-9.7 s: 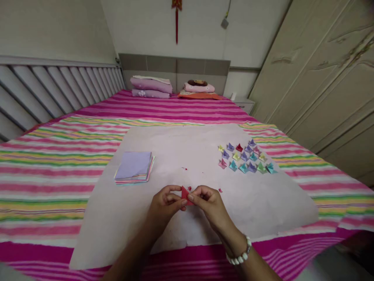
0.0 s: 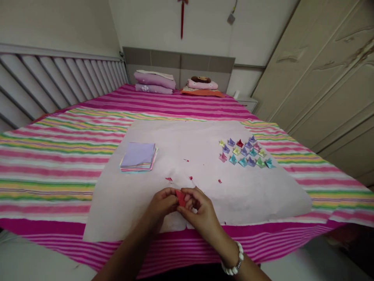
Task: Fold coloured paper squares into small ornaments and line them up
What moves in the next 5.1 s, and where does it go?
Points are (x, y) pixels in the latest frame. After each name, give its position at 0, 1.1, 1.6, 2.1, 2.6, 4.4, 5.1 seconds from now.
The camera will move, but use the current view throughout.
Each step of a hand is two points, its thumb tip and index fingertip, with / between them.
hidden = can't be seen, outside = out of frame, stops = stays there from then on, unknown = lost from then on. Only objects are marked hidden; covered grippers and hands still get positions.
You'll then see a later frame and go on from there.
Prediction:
red folded paper ornament: (181, 198) (186, 194) (189, 193) (185, 190) (184, 193) (180, 206) (184, 190)
left hand: (180, 199)/(183, 196) (184, 197)/(185, 195) (182, 202)/(192, 197) (185, 196)/(182, 197) (187, 199)/(183, 201) (180, 191)/(172, 208) (181, 192)/(180, 189)
right hand: (178, 207)/(180, 192) (188, 194)/(181, 192) (188, 189)/(191, 173) (185, 200)/(186, 188) (186, 196)/(188, 206) (175, 211)/(171, 216) (185, 197)/(187, 185)

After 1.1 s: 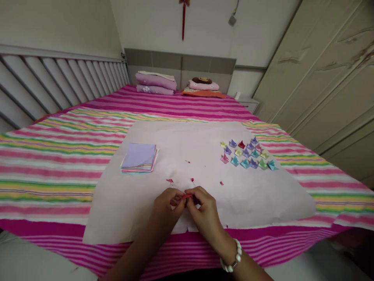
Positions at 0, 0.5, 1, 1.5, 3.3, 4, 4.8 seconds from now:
red folded paper ornament: (187, 197) (190, 196) (186, 193) (186, 196) (181, 209) (186, 193) (187, 198)
left hand: (185, 200)/(186, 197) (183, 205)/(193, 200) (186, 199)/(183, 200) (189, 203)/(184, 204) (181, 194)/(173, 211) (182, 195)/(181, 192) (187, 202)/(182, 198)
right hand: (189, 197)/(182, 195) (189, 191)/(192, 175) (186, 203)/(187, 191) (188, 199)/(189, 209) (176, 214)/(172, 220) (187, 200)/(188, 188) (188, 200)/(190, 194)

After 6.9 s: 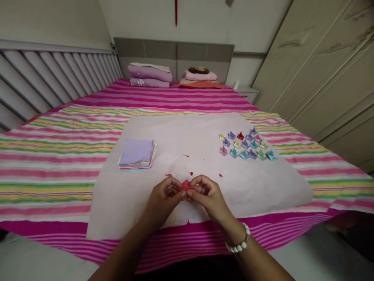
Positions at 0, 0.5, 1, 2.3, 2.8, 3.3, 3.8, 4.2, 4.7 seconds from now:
red folded paper ornament: (186, 186) (186, 185) (185, 185) (185, 191) (185, 191) (185, 195) (183, 196) (184, 189) (186, 190)
left hand: (189, 192)/(181, 189) (186, 185)/(184, 193) (187, 190)/(188, 186) (183, 194)/(183, 196) (182, 194)/(183, 200) (183, 192)/(181, 201) (181, 190)/(180, 201) (176, 184)/(178, 189) (181, 192)/(184, 192)
right hand: (187, 191)/(191, 186) (186, 189)/(190, 172) (187, 189)/(192, 188) (185, 192)/(185, 194) (185, 193)/(185, 197) (184, 192)/(187, 196) (182, 189)/(188, 198) (187, 185)/(193, 193) (187, 185)/(193, 194)

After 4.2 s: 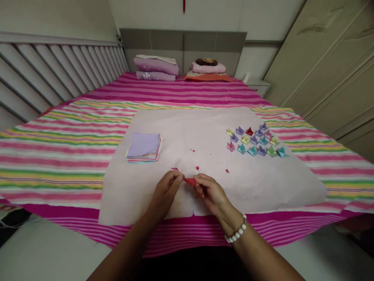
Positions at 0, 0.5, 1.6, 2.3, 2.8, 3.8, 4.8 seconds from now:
red folded paper ornament: (190, 182) (192, 183) (189, 169) (189, 171) (191, 171) (197, 160) (225, 137)
left hand: (182, 177)/(184, 182) (187, 185)/(190, 185) (187, 169)/(189, 172) (182, 170)/(187, 170) (187, 172)/(190, 170) (182, 162)/(182, 157) (177, 166)/(180, 162)
right hand: (193, 178)/(200, 186) (193, 178)/(199, 187) (191, 169)/(190, 170) (197, 172)/(193, 172) (197, 173)/(191, 173) (204, 166)/(199, 165) (231, 140)/(226, 144)

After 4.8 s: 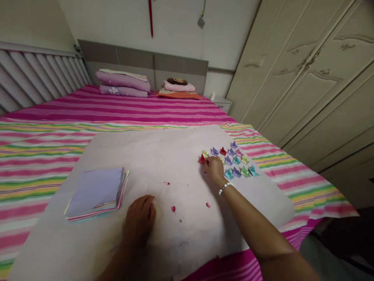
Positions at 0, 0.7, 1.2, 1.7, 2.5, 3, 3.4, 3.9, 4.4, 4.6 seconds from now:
left hand: (151, 205)/(154, 198) (152, 204)/(157, 197) (105, 196)/(111, 187) (112, 201)/(114, 190) (108, 198)/(114, 191) (112, 201)/(114, 193) (113, 201)/(115, 194) (113, 201)/(114, 194) (117, 203)/(115, 194) (120, 204)/(115, 193)
right hand: (207, 162)/(204, 166) (184, 183)/(181, 180) (141, 203)/(134, 199) (129, 202)/(121, 191) (128, 206)/(120, 193) (128, 206)/(120, 194) stops

